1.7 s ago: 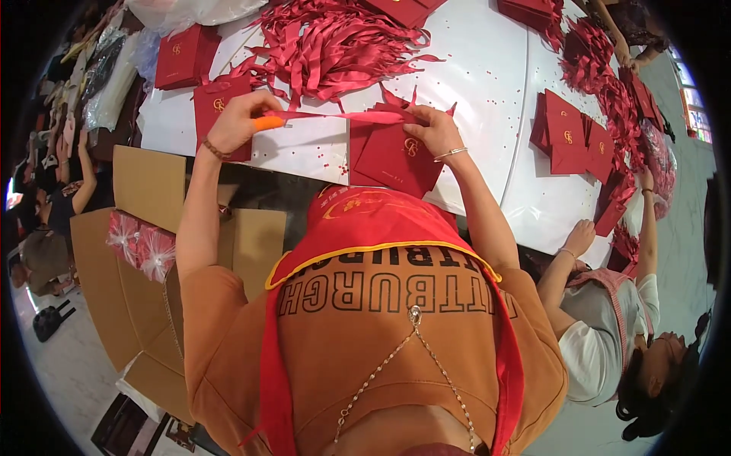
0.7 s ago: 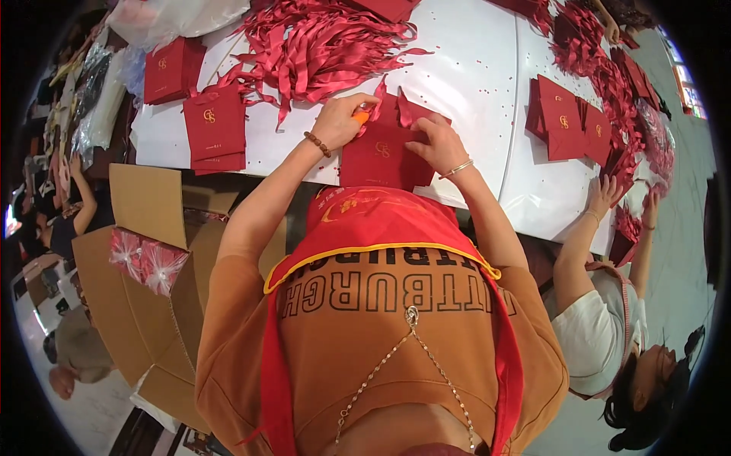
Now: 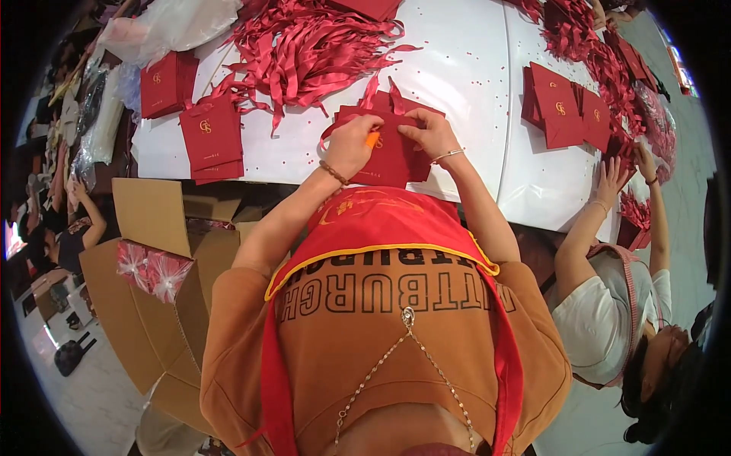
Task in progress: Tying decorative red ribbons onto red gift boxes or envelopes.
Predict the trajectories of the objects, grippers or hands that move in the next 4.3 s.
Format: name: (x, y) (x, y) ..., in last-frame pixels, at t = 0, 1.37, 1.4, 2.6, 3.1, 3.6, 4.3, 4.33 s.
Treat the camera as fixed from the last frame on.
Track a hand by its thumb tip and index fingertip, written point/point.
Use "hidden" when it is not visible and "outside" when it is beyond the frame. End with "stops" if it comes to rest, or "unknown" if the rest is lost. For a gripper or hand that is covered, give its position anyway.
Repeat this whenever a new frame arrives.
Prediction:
left hand: (376, 131)/(380, 122) (385, 126)/(385, 120) (385, 126)/(386, 119) (386, 126)/(387, 117) (386, 126)/(388, 120) (389, 124)/(391, 116) (386, 118)/(387, 100) (386, 120)/(387, 100)
right hand: (400, 128)/(402, 120) (399, 132)/(399, 116) (399, 133)/(398, 117) (398, 134)/(399, 121) (400, 136)/(400, 124) (400, 133)/(400, 120) (396, 129)/(392, 108) (396, 129)/(391, 108)

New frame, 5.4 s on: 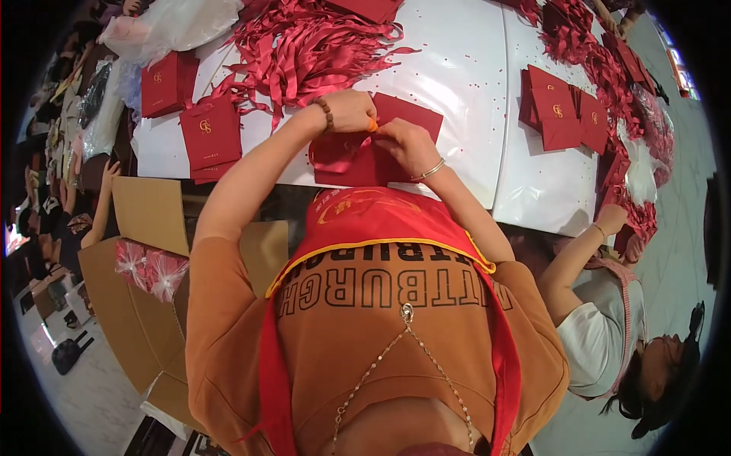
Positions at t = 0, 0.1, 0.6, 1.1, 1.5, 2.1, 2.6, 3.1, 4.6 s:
red paper gift bag with gold logo: (356, 157) (356, 158) (353, 158) (351, 159) (352, 159) (357, 141) (244, 124) (214, 123) (208, 127)
red paper gift bag with gold logo: (416, 117) (416, 117) (416, 117) (416, 117) (416, 117) (416, 117) (416, 117) (375, 144) (372, 152)
red satin ribbon: (339, 163) (339, 165) (333, 155) (338, 156) (360, 140) (375, 108) (255, 79) (216, 86) hidden
left hand: (373, 126)/(368, 125) (374, 131)/(369, 129) (340, 80)/(344, 82) (375, 108)/(360, 108) (369, 102)/(360, 108) (328, 67)/(319, 55) (234, 106)/(217, 94) (195, 113)/(190, 110) (340, 132)/(342, 127)
right hand: (381, 143)/(379, 134) (380, 147)/(378, 137) (382, 144)/(382, 133) (379, 145)/(377, 133) (379, 139)/(376, 124) (383, 127)/(391, 98) (344, 109)/(345, 89) (419, 108)/(419, 101) (372, 130)/(381, 115)

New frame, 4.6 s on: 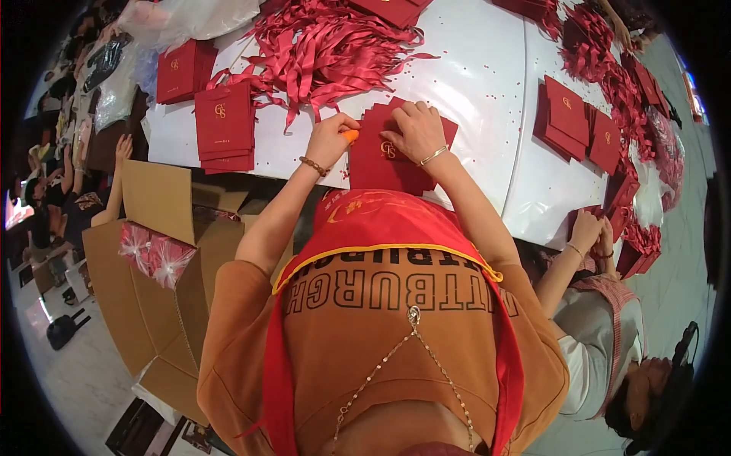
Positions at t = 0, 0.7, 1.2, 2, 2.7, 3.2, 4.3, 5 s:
red satin ribbon: (320, 114) (323, 119) (324, 119) (322, 121) (345, 139) (358, 132) (362, 137) (370, 139)
left hand: (355, 133)/(357, 128) (363, 133)/(362, 129) (370, 134)/(370, 131) (376, 131)/(370, 123) (376, 132)/(370, 133) (361, 71)/(362, 76) (357, 97)/(367, 88) (382, 112)/(389, 97)
right hand: (388, 134)/(397, 120) (378, 136)/(375, 125) (381, 135)/(375, 126) (383, 137)/(383, 125) (385, 144)/(390, 137) (384, 139)/(392, 131) (387, 140)/(390, 128) (423, 150)/(427, 138)

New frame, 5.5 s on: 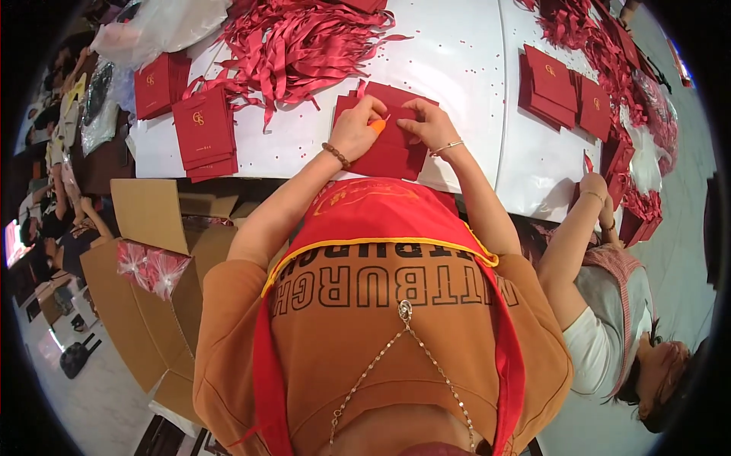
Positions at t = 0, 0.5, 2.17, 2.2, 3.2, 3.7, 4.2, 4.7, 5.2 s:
red paper gift bag with gold logo: (382, 146) (382, 147) (380, 150) (380, 150) (361, 152) (351, 152) (363, 150) (371, 152) (357, 154)
red satin ribbon: (361, 93) (357, 95) (352, 97) (352, 98) (356, 130) (338, 132) (351, 124) (363, 136) (344, 148)
left hand: (380, 122)/(385, 115) (386, 123)/(388, 117) (386, 123)/(384, 116) (385, 124)/(382, 117) (378, 105)/(373, 109) (354, 93)/(356, 98) (323, 100)/(324, 99) (349, 144)/(341, 139) (387, 105)/(373, 119)
right hand: (400, 121)/(402, 111) (395, 124)/(400, 111) (394, 130)/(395, 119) (394, 131)/(394, 120) (385, 133)/(387, 124) (381, 138)/(380, 129) (392, 136)/(390, 125) (389, 130)/(387, 120) (382, 136)/(379, 125)

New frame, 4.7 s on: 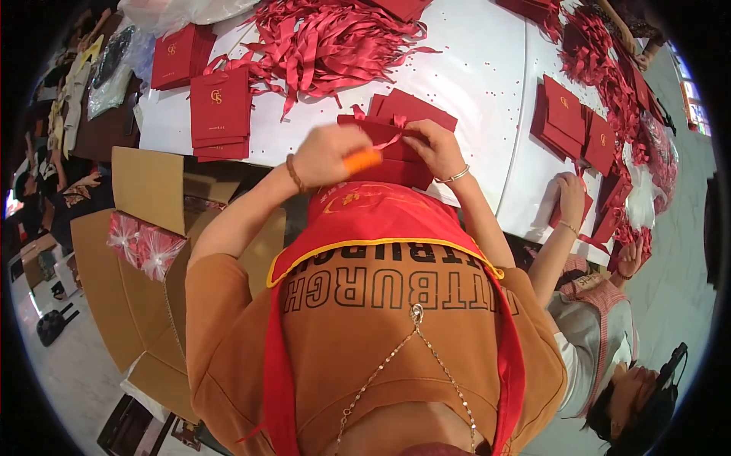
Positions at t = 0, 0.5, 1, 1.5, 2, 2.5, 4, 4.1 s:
red paper gift bag with gold logo: (386, 157) (372, 157) (368, 149) (411, 144) (406, 143) (402, 146) stops
red satin ribbon: (384, 141) (360, 150) (378, 103) (448, 87) (429, 96) (420, 97) stops
red satin ribbon: hidden hidden hidden hidden (369, 77) (370, 88) (330, 104) (330, 104)
left hand: (369, 147)/(361, 141) (409, 114)/(391, 125) (388, 50)/(398, 46) (396, 117)/(395, 100) (374, 81)/(369, 77) (368, 107)/(367, 102) (393, 119)/(394, 115) (393, 119)/(394, 115)
right hand: (407, 138)/(406, 128) (400, 143)/(398, 132) (410, 143)/(409, 134) (462, 108)/(465, 102) (418, 122)/(422, 113) (405, 124)/(415, 112) stops

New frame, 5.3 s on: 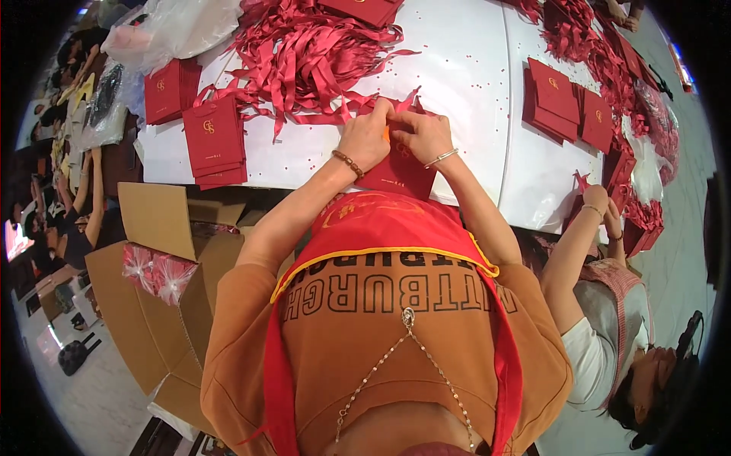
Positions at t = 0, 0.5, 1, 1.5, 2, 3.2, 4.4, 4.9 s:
red paper gift bag with gold logo: (397, 163) (395, 161) (386, 164) (382, 167) (396, 149) (388, 161) (395, 163) (399, 163)
red satin ribbon: (408, 101) (405, 104) (394, 107) (397, 99) (401, 92) (389, 99) (394, 94) (397, 92)
red satin ribbon: (323, 117) (325, 118) (362, 146) (361, 146) (358, 131) (315, 122) (325, 123) (327, 122)
left hand: (384, 126)/(387, 114) (385, 129)/(380, 116) (370, 132)/(367, 129) (381, 123)/(381, 128) (339, 159)/(350, 111) (371, 122)/(378, 114) (400, 135)/(397, 134) (401, 134)/(401, 132)
right hand: (396, 132)/(391, 122) (393, 136)/(389, 123) (385, 149)/(386, 138) (380, 154)/(380, 144) (401, 126)/(402, 111) (412, 148)/(415, 135) (410, 138)/(413, 129) (412, 142)/(413, 128)

